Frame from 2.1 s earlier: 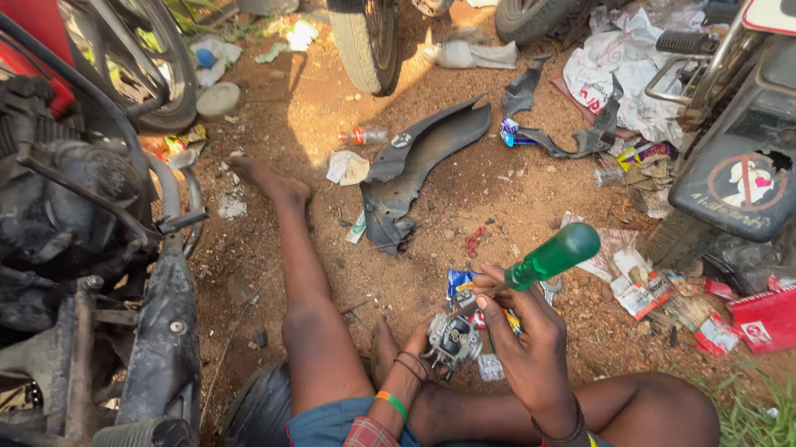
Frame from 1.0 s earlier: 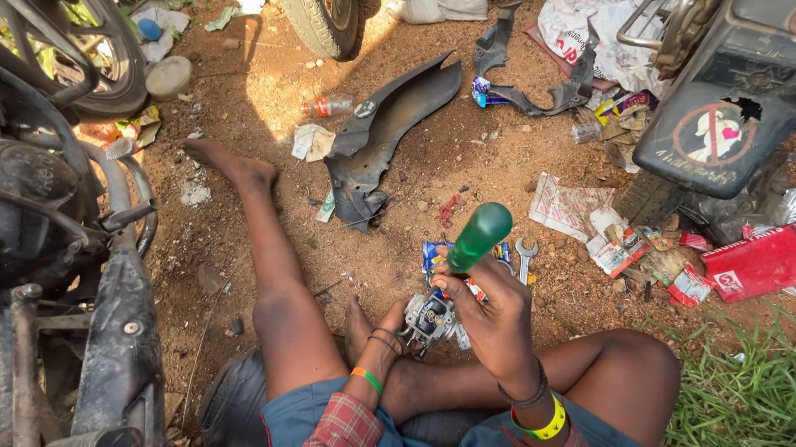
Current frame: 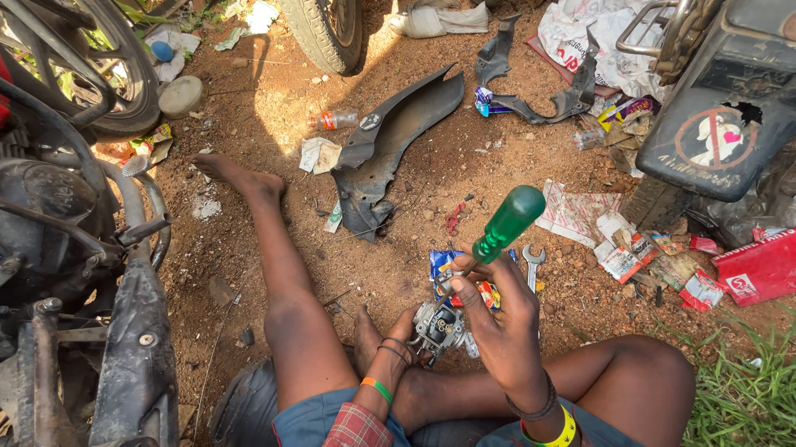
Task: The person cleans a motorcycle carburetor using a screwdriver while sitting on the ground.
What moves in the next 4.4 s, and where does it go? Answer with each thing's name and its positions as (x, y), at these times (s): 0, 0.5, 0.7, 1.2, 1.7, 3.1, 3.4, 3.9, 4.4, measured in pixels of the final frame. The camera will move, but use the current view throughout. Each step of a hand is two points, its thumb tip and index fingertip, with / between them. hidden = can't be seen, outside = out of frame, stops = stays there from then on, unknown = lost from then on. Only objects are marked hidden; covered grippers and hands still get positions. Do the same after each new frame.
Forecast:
large screwdriver with bright green handle: (490, 242) (487, 246) (484, 245) (472, 264) (474, 279) (472, 274) (512, 278) (410, 278) (538, 231)
silver metal carburetor body: (439, 328) (434, 315) (434, 314) (434, 313) (437, 316) (438, 305) stops
black plastic carburetor float: (442, 325) (439, 314) (440, 313) (440, 312) (443, 314) (443, 303) stops
left hand: (419, 304)/(436, 314) (414, 294)/(429, 302) (418, 292)/(430, 304) (416, 292)/(430, 302) (419, 291)/(432, 304) (416, 283)/(431, 295) stops
right hand: (456, 281)/(465, 249) (457, 269)/(460, 248) (461, 267)/(467, 239) (456, 273)/(449, 258) (456, 280)/(469, 242) (433, 274)/(432, 268) (462, 272)/(457, 268) (430, 289)/(432, 281) (528, 252)/(537, 260)

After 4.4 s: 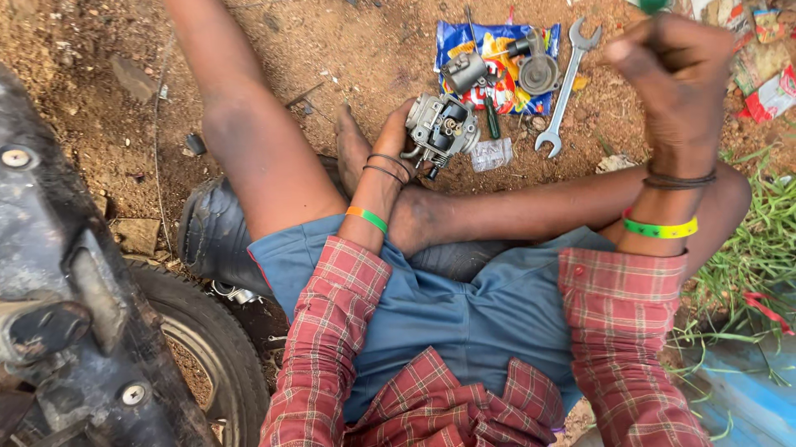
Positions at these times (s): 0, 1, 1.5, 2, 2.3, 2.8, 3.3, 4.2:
large screwdriver with bright green handle: (649, 5) (593, 175) (593, 167) (610, 135) stops
silver metal carburetor body: (442, 127) (442, 136) (445, 133) (450, 130) (449, 129) (458, 116) (474, 129) (492, 101)
black plastic carburetor float: (448, 125) (450, 136) (455, 136) (459, 133) (460, 131) (473, 122) (487, 130) (505, 101)
left hand: (414, 97)/(431, 115) (419, 101)/(437, 112) (422, 99)/(435, 111) (424, 94)/(437, 106) (423, 97)/(435, 110) (428, 114)/(426, 107) (624, 364)/(657, 304) (675, 339)/(721, 286)
right hand: (605, 49)/(608, 63) (590, 153)/(600, 157) (585, 148)/(593, 141) (553, 95)/(549, 100) (538, 92)/(532, 85) (452, 154)/(466, 84) (467, 157)/(479, 87) (486, 131)/(500, 64)

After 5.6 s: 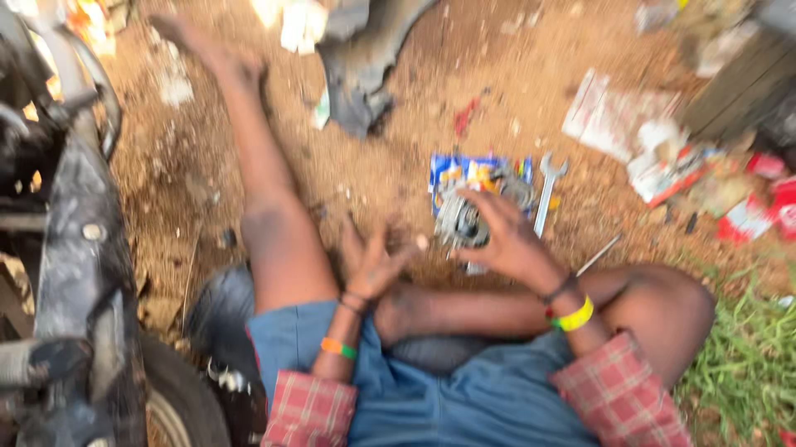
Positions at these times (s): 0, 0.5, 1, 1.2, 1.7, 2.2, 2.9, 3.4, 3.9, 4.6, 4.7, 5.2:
silver metal carburetor body: (463, 223) (440, 224) (441, 218) (441, 219) (439, 219) (417, 201) (417, 197) (425, 202) stops
black plastic carburetor float: (470, 225) (452, 226) (443, 217) (443, 215) (459, 193) (529, 181) (503, 203) (497, 203) (498, 192) (502, 184) stops
left hand: (424, 245)/(404, 207) (427, 223)/(433, 209) (422, 209)/(432, 203) (423, 207)/(432, 203) (416, 204)/(428, 203) (391, 193)/(402, 191) (391, 191)/(401, 188) (405, 194)/(406, 193) stops
right hand: (458, 251)/(462, 187) (434, 256)/(436, 194) (427, 243)/(431, 190) (427, 237)/(434, 187) (449, 220)/(459, 173) (514, 195)/(534, 167) (489, 218)/(502, 187) (489, 214)/(497, 180) (488, 205)/(500, 175) (492, 199)/(512, 171) stops

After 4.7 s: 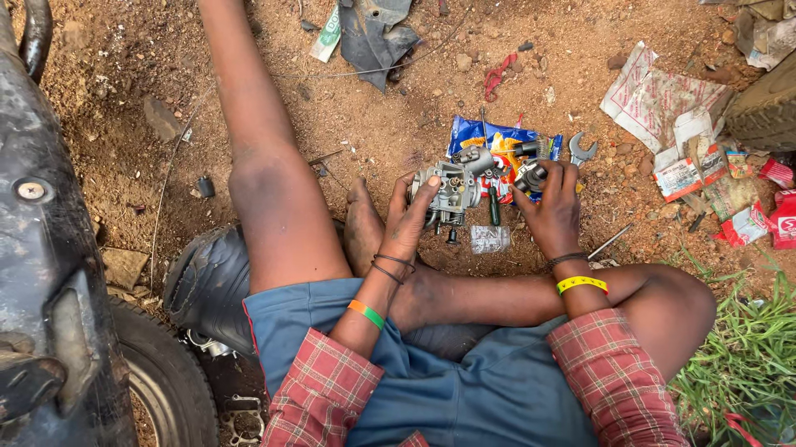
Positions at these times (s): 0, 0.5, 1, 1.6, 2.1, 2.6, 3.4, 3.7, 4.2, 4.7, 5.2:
silver metal carburetor body: (445, 190) (446, 189) (447, 186) (445, 189) (445, 190) (446, 191) (447, 191) (448, 190) (449, 193) (453, 193) (467, 215)
left hand: (432, 182)/(427, 177) (431, 183)/(426, 177) (429, 180)/(423, 173) (433, 180)/(425, 174) (432, 182)/(424, 176) (435, 182)/(428, 177) (434, 181)/(427, 176) (437, 180)/(428, 176) (439, 183)/(427, 176) (433, 183)/(431, 175) (447, 208)/(457, 183)
right hand: (514, 192)/(542, 164) (520, 190)/(546, 160) (518, 189)/(545, 160) (513, 191)/(532, 163) (527, 182)/(534, 161) (530, 181)/(525, 161) (515, 184)/(539, 156) (514, 194)/(532, 165) (512, 195)/(528, 162) (511, 190)/(520, 171) (459, 256)/(482, 183)

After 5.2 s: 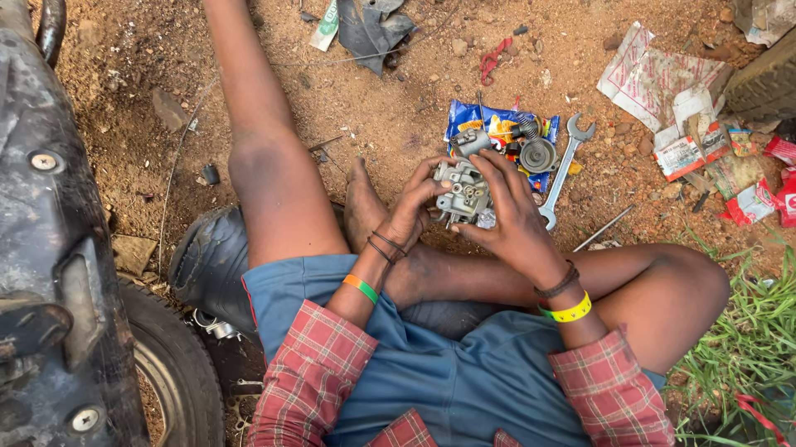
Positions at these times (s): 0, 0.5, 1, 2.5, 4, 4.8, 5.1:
silver metal carburetor body: (463, 191) (462, 193) (465, 192) (449, 196) (412, 165) (428, 171) (431, 178)
small screwdriver with dark green handle: hidden hidden hidden hidden (500, 183) (522, 197) (572, 171)
left hand: (444, 185)/(454, 163) (456, 185)/(455, 167) (457, 182)/(457, 168) (433, 159)/(444, 163) (380, 146)/(388, 150) (402, 152)/(404, 145) (413, 156)/(417, 148)
right hand: (455, 231)/(475, 156) (459, 230)/(477, 156) (455, 228)/(479, 154) (453, 232)/(459, 166) (499, 204)/(517, 204) (527, 224)/(545, 221) (606, 173)/(612, 168)

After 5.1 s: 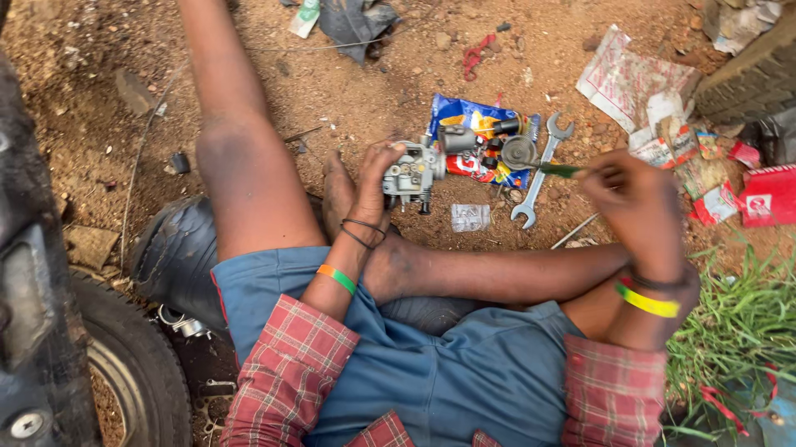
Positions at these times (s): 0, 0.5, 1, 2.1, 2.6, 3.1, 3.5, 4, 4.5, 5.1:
silver metal carburetor body: (412, 173) (425, 183) (428, 187) (432, 187) (431, 186) (435, 193) (435, 196) (439, 191) (425, 176) (427, 169)
small screwdriver with dark green handle: (551, 169) (586, 213) (530, 190) (466, 208) (455, 212) (451, 219) (465, 219) (496, 259) (522, 280) (521, 270)
left hand: (394, 150)/(398, 142) (419, 160)/(417, 158) (424, 161)/(422, 163) (435, 165)/(427, 163) (433, 162)/(426, 159) (439, 170)/(438, 170) (442, 174)/(443, 173) (446, 180)/(433, 170) (448, 185)/(422, 160) (462, 187)/(431, 153)
right hand: (583, 173)/(589, 168) (746, 198)/(678, 216) (685, 171)/(599, 188) (561, 201)/(514, 216) (545, 214)/(506, 216) (554, 219)/(513, 235) (560, 212)/(542, 250) (552, 272)/(536, 267) (544, 285)/(518, 280) (534, 287)/(522, 280)

